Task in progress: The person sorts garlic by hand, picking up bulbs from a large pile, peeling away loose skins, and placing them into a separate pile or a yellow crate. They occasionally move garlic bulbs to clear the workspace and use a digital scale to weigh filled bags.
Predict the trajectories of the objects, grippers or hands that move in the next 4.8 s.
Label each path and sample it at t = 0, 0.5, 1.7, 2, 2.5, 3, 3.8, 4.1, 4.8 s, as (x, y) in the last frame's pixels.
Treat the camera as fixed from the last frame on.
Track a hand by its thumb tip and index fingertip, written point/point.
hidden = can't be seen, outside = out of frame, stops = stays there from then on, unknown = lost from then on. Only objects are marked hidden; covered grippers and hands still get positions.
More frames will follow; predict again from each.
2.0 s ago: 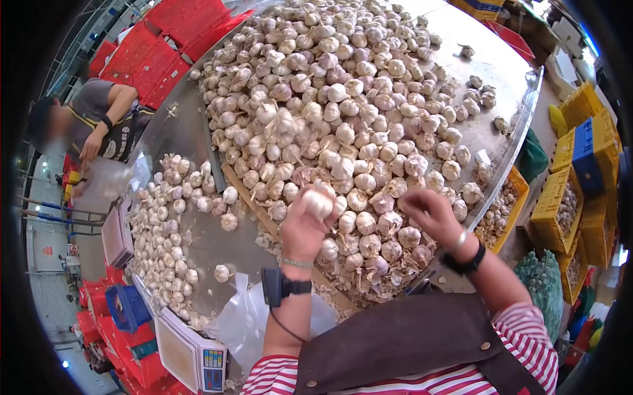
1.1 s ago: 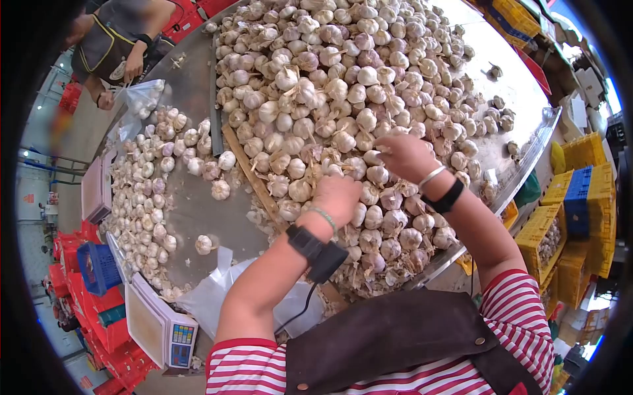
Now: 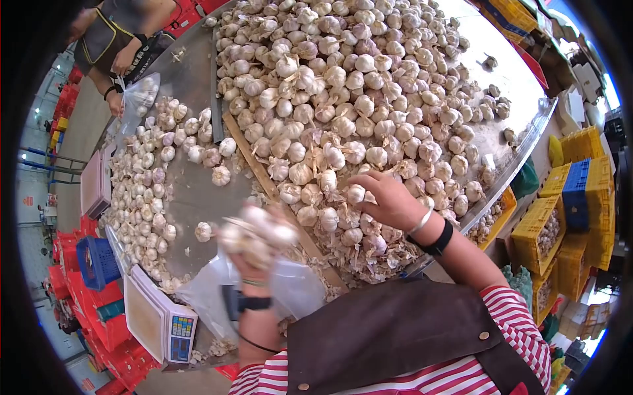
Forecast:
loose-skinned garlic bulb: (356, 195) (351, 189) (351, 191) (359, 192) (301, 220) hidden hidden hidden hidden
cream garlic bulb: (308, 216) hidden (313, 244) (340, 263) (278, 236) hidden hidden hidden hidden
white garlic bulb: hidden hidden hidden hidden hidden (319, 212) (325, 228) (361, 255) hidden
left hand: (214, 230)/(248, 206) (318, 226)/(324, 210) (280, 218)/(321, 224) (306, 214)/(353, 211) (258, 222)/(295, 207) (315, 189)/(311, 179) (321, 200)/(331, 209) (348, 210)/(387, 212) (320, 204)/(326, 185)
right hand: (357, 208)/(350, 185) (353, 187)/(350, 182) (362, 202)/(351, 170) (385, 188)/(353, 183) (363, 215)/(360, 185) (429, 153)/(428, 136) (418, 191)/(419, 190) (402, 208)/(403, 189) (428, 209)/(420, 202)

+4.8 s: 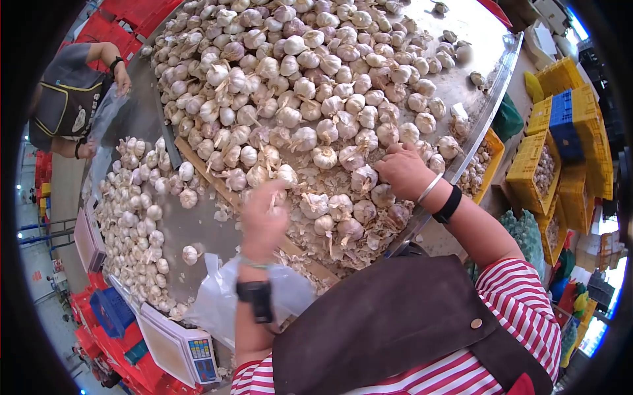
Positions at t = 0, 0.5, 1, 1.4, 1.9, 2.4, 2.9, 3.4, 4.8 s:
white garlic bulb: hidden (303, 201) (311, 241) (318, 270) (168, 262) hidden hidden hidden hidden
pinkish garlic bulb: hidden (408, 153) (366, 190) (328, 220) (174, 234) hidden hidden hidden hidden
pinkish garlic bulb: (350, 231) (350, 231) (346, 242) (343, 251) (194, 269) hidden hidden hidden hidden
white garlic bulb: hidden hidden hidden hidden hidden (354, 233) (297, 233) (316, 207) (285, 274)
pale garlic bulb: hidden hidden hidden hidden hidden (382, 189) (400, 174) hidden hidden
left hand: (276, 206)/(276, 186) (319, 210)/(320, 198) (328, 241)/(332, 221) (312, 236)/(344, 230) (164, 261)/(177, 233) (347, 243)/(351, 226) (315, 226)/(316, 216) (317, 217)/(314, 194) (240, 240)/(277, 216)
right hand: (398, 180)/(388, 174) (411, 151)/(397, 146) (364, 187)/(349, 168) (337, 240)/(320, 208) (377, 177)/(369, 156) (386, 194)/(387, 182) (398, 167)/(379, 165) (370, 214)/(366, 206) (367, 199)/(358, 176)

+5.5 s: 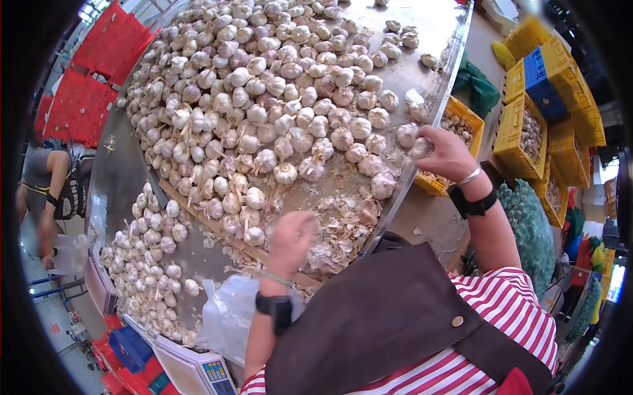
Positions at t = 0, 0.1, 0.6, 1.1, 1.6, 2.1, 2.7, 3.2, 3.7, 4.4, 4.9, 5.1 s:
pale garlic bulb: (420, 149) (451, 142) hidden hidden hidden hidden hidden hidden hidden hidden hidden hidden
purple-tinged garlic bulb: hidden hidden (299, 194) (312, 192) (325, 190) (311, 243) (336, 286) hidden hidden hidden hidden hidden
cream garlic bulb: hidden hidden (329, 145) (346, 136) (321, 160) (315, 218) (355, 273) hidden hidden hidden hidden hidden
pinkish garlic bulb: hidden hidden hidden (383, 184) (374, 189) (364, 194) (335, 256) hidden hidden hidden hidden hidden
white garlic bulb: hidden hidden hidden hidden hidden (367, 133) (367, 133) (367, 133) (384, 110) (410, 166) (391, 201) (379, 209)
cream garlic bulb: hidden hidden hidden hidden hidden hidden hidden (377, 167) (385, 174) (399, 187) (387, 223) (373, 229)
left hand: (311, 223)/(310, 214) (352, 223)/(356, 210) (310, 190)/(300, 178) (354, 162)/(363, 144) (309, 158)/(321, 146) (282, 214)/(308, 202) (304, 244)/(356, 243) (162, 275)/(164, 270) (389, 180)/(387, 159) (423, 189)/(412, 148) (402, 215)/(392, 183) (392, 219)/(378, 190)
right hand: (421, 158)/(421, 139) (450, 152)/(453, 129) (384, 187)/(381, 182) (388, 172)/(386, 163) (379, 192)/(369, 185) (368, 196)/(367, 183) (353, 272)/(337, 235) (391, 125)/(382, 119) (389, 121)/(382, 113) (425, 176)/(405, 151) (409, 206)/(390, 190) (397, 211)/(381, 198)

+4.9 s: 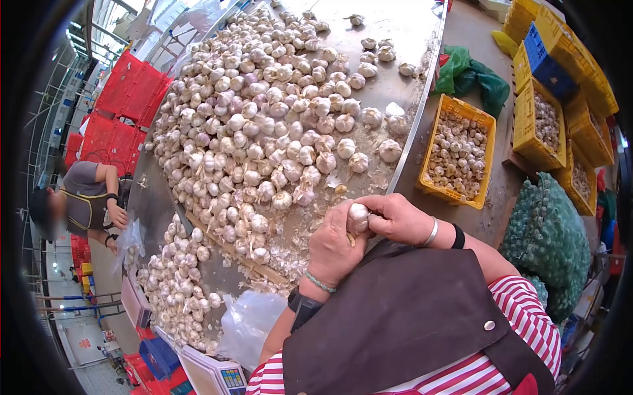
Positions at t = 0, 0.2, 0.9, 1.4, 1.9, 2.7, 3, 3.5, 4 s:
white garlic bulb: (358, 216) (349, 224) (330, 223) (292, 252) (288, 252) (325, 266) (334, 280) hidden hidden
cream garlic bulb: (351, 237) (342, 243) (304, 237) (281, 233) (279, 231) (315, 237) hidden hidden hidden
white garlic bulb: hidden hidden hidden hidden (329, 99) (320, 217) (337, 231) (335, 258) (332, 260)
left hand: (367, 228)/(350, 200) (360, 233)/(342, 207) (342, 233)/(326, 209) (264, 230)/(280, 218) (271, 228)/(270, 224) (320, 227)/(319, 211) (338, 240)/(336, 221) (329, 241)/(339, 234) (335, 278)/(335, 247)
right hand: (370, 219)/(353, 206) (360, 224)/(346, 214) (348, 215)/(337, 212) (354, 148)/(344, 142) (334, 108)/(328, 96) (326, 221)/(318, 208) (344, 234)/(341, 225) (343, 242)/(335, 243) (333, 224)/(328, 232)

